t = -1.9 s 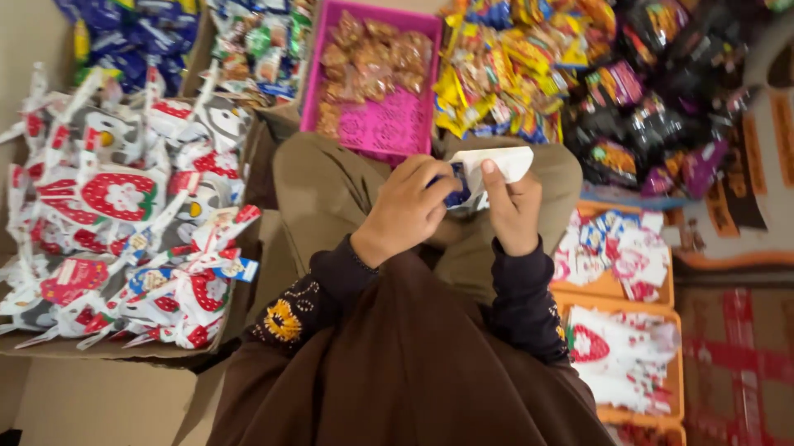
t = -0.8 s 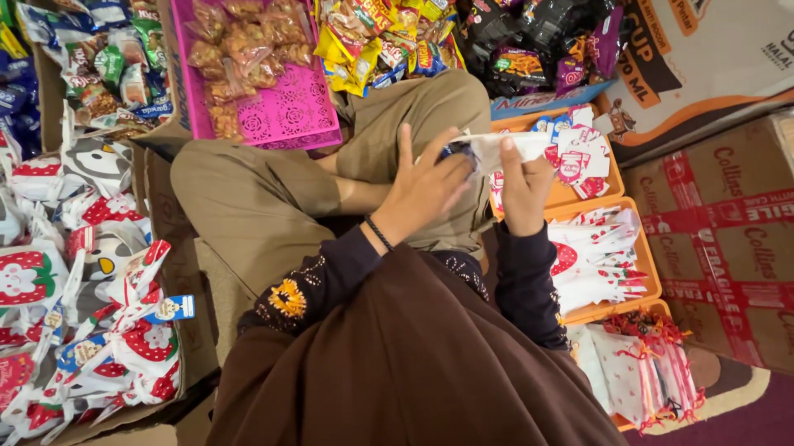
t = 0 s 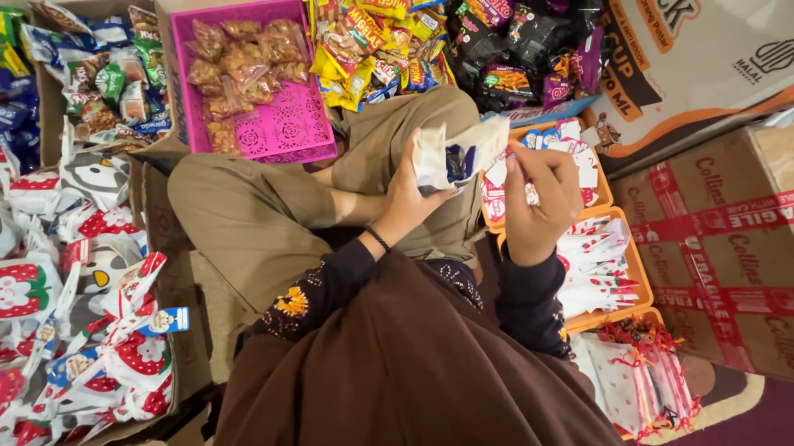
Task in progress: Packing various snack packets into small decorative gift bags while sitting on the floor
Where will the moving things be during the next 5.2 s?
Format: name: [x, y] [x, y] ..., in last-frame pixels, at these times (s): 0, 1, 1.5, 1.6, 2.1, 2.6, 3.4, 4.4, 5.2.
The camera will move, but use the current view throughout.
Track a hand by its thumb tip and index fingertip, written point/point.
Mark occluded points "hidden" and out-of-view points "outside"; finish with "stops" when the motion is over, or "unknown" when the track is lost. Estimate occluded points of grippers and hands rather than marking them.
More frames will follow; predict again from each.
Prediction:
white penguin gift bag: [452, 167] [445, 199] [448, 205] [448, 206] [461, 192] [456, 203] [455, 207] [448, 206] [422, 191]
dark blue snack packet: [459, 162] [465, 163] [469, 172] [467, 173] [465, 172] [463, 172] hidden [466, 178] [431, 162]
left hand: [457, 192]/[414, 126] [427, 174]/[438, 191] [433, 176]/[454, 177] [437, 176]/[454, 177] [481, 216]/[478, 164] [444, 191]/[460, 159] [469, 183]/[456, 168] [429, 165]/[434, 156] [389, 153]/[396, 142]
right hand: [508, 153]/[513, 142] [477, 170]/[485, 145] [492, 173]/[478, 166] [491, 173]/[485, 160] [495, 170]/[469, 167] [493, 157]/[483, 157] [497, 158]/[496, 170] [566, 161]/[546, 150] [516, 190]/[513, 192]

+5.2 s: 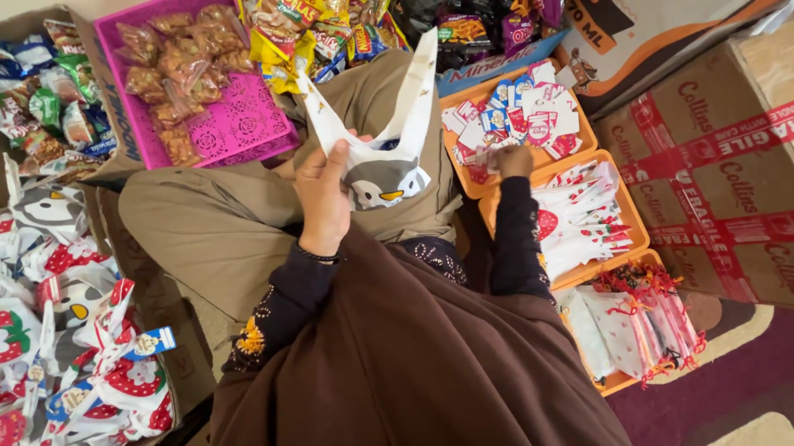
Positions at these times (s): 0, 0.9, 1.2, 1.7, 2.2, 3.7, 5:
white penguin gift bag: [385, 177] [378, 181] [368, 182] [371, 188] [370, 197] [368, 195] [376, 195]
dark blue snack packet: [388, 145] [383, 147] [375, 147] [389, 156] [393, 162] [387, 160] [390, 167]
pink and white gift tag: [491, 160] [450, 116] [468, 110] [473, 66] hidden [443, 125] [435, 119]
left hand: [340, 143]/[347, 130] [340, 147]/[344, 135] [334, 148]/[338, 136] [345, 161]/[355, 146] [353, 162]/[364, 153] [351, 153]/[354, 143] [355, 157]/[360, 146]
right hand: [496, 153]/[494, 157] [474, 106]/[482, 86] [473, 82]/[485, 72] [480, 68]/[492, 40] [461, 83]/[460, 66] [441, 129]/[446, 67] [432, 132]/[441, 123]

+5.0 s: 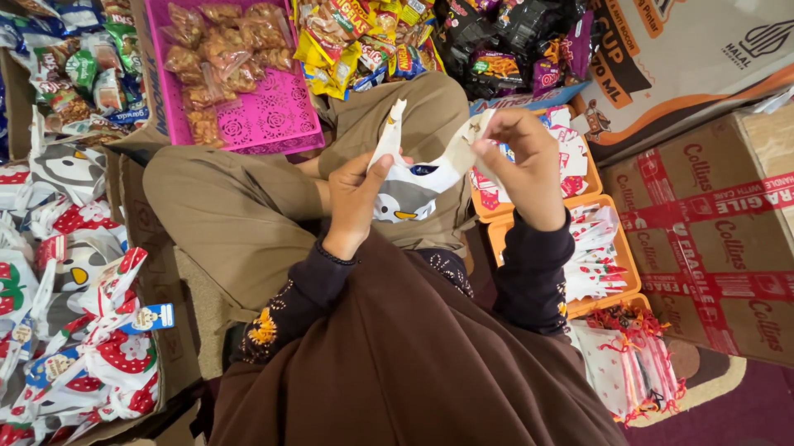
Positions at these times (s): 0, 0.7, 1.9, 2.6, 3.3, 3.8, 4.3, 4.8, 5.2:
white penguin gift bag: [407, 195] [462, 179] [438, 198] [434, 189] [431, 227] [438, 210] [427, 192] [419, 200] [429, 181]
pink and white gift tag: [476, 130] hidden hidden hidden hidden hidden [445, 144] [452, 137] [461, 129]
left hand: [392, 156]/[397, 146] [486, 145]/[482, 124] [418, 139]/[427, 138] [433, 164]/[438, 169] [449, 178]/[458, 185] [445, 163]/[462, 150] [405, 147]/[400, 133] [359, 143]/[347, 162] [394, 173]/[374, 114]
right hand: [472, 143]/[482, 135] [485, 125]/[487, 133] [500, 120]/[497, 133] [467, 156]/[459, 141] [472, 197]/[455, 191] [466, 179]/[459, 166] [510, 192]/[491, 185] [534, 200]/[512, 200] [438, 203]/[459, 196]

